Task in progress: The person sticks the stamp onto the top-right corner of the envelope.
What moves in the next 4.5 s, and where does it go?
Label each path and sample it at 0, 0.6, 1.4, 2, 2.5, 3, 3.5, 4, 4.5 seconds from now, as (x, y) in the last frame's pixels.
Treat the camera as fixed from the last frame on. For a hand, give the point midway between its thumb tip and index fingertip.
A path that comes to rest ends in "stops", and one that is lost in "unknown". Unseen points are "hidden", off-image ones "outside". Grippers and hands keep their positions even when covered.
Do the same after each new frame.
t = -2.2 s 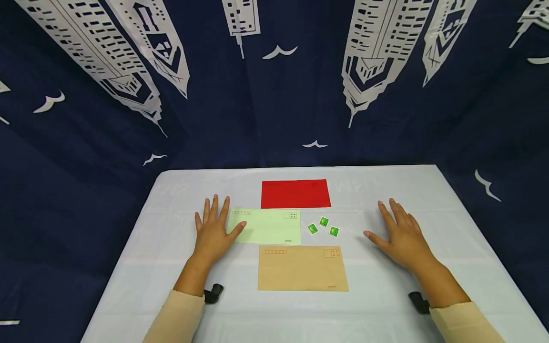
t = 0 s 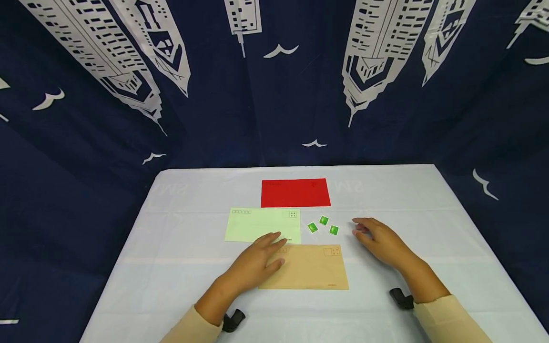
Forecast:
left hand: (291, 251) (299, 264) (303, 271) stops
right hand: (359, 226) (351, 228) (348, 230) stops

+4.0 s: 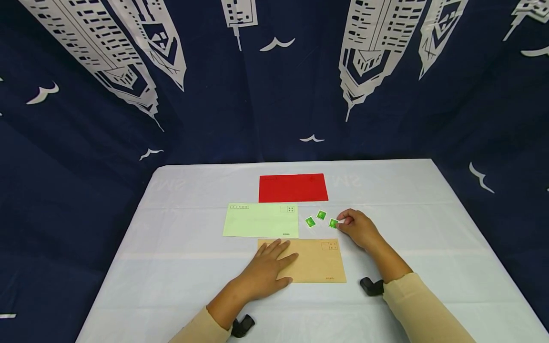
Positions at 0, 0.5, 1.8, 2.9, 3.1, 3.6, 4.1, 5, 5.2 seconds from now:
green postage stamp: (334, 224) (336, 224) (340, 221) (341, 229) (339, 233) (335, 239) stops

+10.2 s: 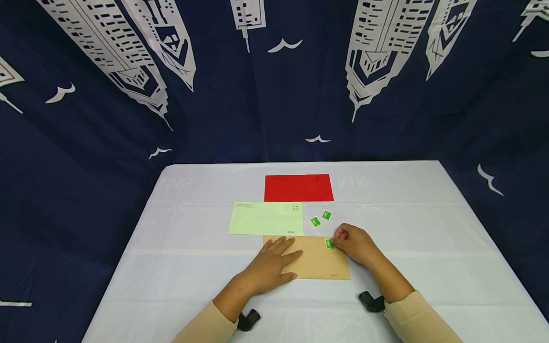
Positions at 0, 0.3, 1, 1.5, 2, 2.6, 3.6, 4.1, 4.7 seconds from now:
right hand: (340, 240) (341, 240) (343, 237) (345, 235) (344, 232) (345, 228) (344, 220) (345, 218) (343, 215)

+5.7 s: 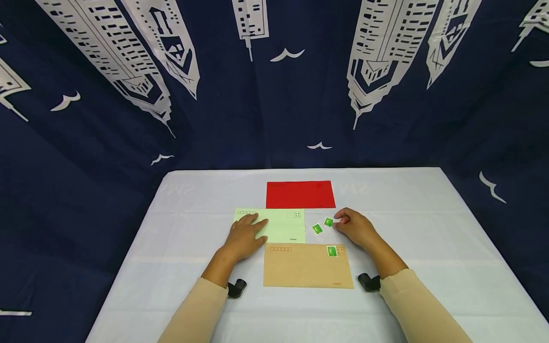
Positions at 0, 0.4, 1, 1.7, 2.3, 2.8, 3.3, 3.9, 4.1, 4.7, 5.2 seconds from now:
green postage stamp: (329, 222) (329, 222) (330, 223) (333, 220) (336, 217) (335, 218) (333, 216) (329, 213) (327, 213) (320, 212) (309, 211)
right hand: (341, 221) (340, 221) (341, 222) (344, 221) (347, 219) (347, 219) (344, 215) (340, 211) (339, 210) (331, 211) (321, 209)

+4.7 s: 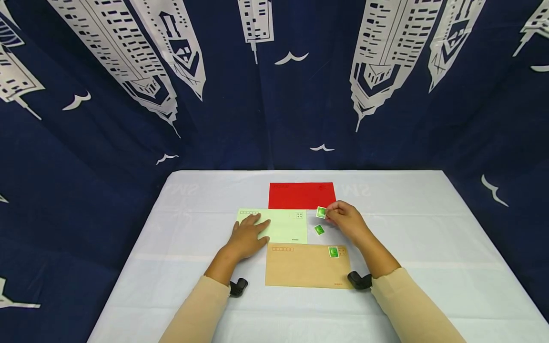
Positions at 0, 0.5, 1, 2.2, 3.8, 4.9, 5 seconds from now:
green postage stamp: (322, 212) (311, 211) (306, 211) (298, 213) (295, 214) stops
right hand: (333, 212) (323, 210) (318, 211) (309, 211) (305, 213) stops

